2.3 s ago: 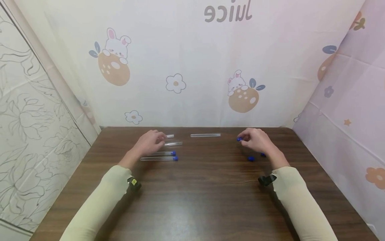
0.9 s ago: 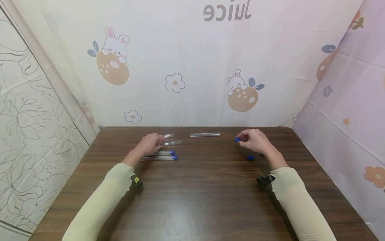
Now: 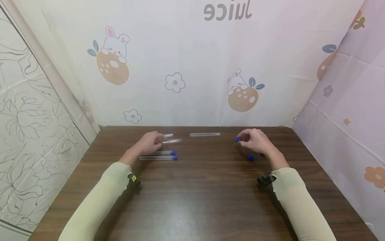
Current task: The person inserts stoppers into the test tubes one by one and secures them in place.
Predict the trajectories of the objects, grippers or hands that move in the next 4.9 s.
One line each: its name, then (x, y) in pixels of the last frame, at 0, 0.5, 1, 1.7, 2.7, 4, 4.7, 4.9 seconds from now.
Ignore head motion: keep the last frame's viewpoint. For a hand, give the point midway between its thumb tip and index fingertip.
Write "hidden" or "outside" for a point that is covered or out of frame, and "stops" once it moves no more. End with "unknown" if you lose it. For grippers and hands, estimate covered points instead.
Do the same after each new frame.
clear test tube: (165, 142) (165, 140) (163, 136) (162, 132) (167, 135) (183, 137) (190, 137) (191, 137)
blue stopper: (238, 140) (238, 138) (240, 135) (240, 133) (231, 137) (219, 138) (213, 138) (212, 137)
left hand: (168, 144) (168, 141) (164, 137) (163, 133) (167, 136) (184, 138) (191, 137) (191, 137)
right hand: (245, 142) (246, 140) (247, 138) (247, 136) (238, 139) (226, 140) (220, 140) (219, 140)

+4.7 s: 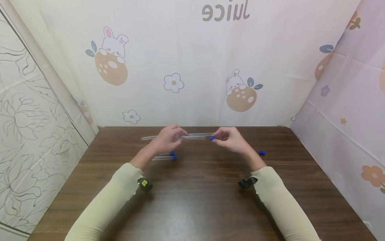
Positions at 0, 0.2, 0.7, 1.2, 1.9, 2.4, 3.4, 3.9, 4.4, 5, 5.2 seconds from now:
blue stopper: (212, 138) (211, 137) (209, 138) (208, 139) stops

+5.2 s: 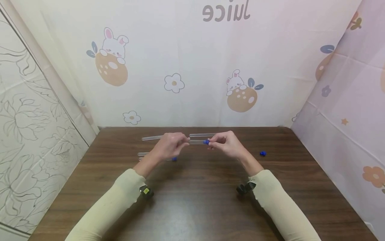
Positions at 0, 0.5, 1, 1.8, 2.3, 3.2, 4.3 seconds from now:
clear test tube: (190, 143) (191, 143) (191, 143) (191, 143) (191, 141) (190, 144) (180, 141)
blue stopper: (207, 142) (207, 142) (208, 142) (207, 141) (206, 139) (205, 144) (195, 139)
left hand: (194, 144) (195, 144) (196, 144) (196, 144) (195, 143) (195, 146) (183, 141)
right hand: (214, 144) (215, 144) (215, 145) (214, 144) (214, 140) (212, 146) (223, 139)

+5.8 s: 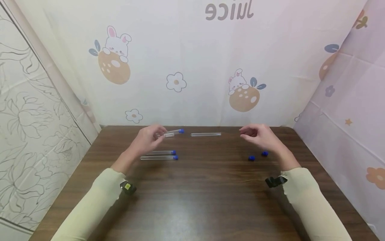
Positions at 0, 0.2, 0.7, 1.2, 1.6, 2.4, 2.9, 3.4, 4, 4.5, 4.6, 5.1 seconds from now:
clear test tube: (167, 133) (165, 132) (163, 135) (160, 138) (160, 141) (160, 145) stops
blue stopper: (182, 131) (180, 130) (178, 134) (176, 137) (175, 140) (174, 144) (174, 147) stops
left hand: (170, 134) (169, 134) (166, 136) (165, 140) (165, 142) (165, 147) stops
right hand: (247, 135) (247, 137) (250, 144) (255, 153) (257, 155) stops

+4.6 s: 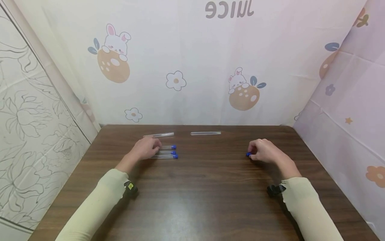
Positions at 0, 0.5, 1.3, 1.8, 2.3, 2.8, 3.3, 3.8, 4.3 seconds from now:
blue stopper: (248, 154) (248, 153) (247, 147) (245, 144) (244, 143) (244, 143) (242, 141) stops
left hand: (165, 149) (165, 148) (164, 141) (163, 137) (161, 132) (161, 134) (161, 136) stops
right hand: (257, 156) (256, 156) (256, 150) (252, 146) (252, 145) (251, 146) (249, 144) stops

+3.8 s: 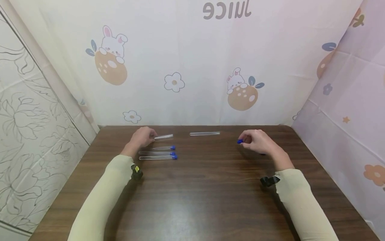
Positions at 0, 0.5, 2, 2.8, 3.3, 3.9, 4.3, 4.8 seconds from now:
clear test tube: (158, 137) (158, 138) (158, 132) (160, 133) (162, 134) (164, 136) (165, 136) (168, 137)
blue stopper: (240, 141) (240, 141) (238, 136) (234, 135) (232, 135) (230, 135) stops
left hand: (160, 139) (160, 139) (159, 134) (160, 134) (162, 136) (164, 138) (165, 138) (169, 138)
right hand: (247, 144) (247, 144) (245, 138) (242, 137) (239, 137) (237, 136) (236, 137) (234, 138)

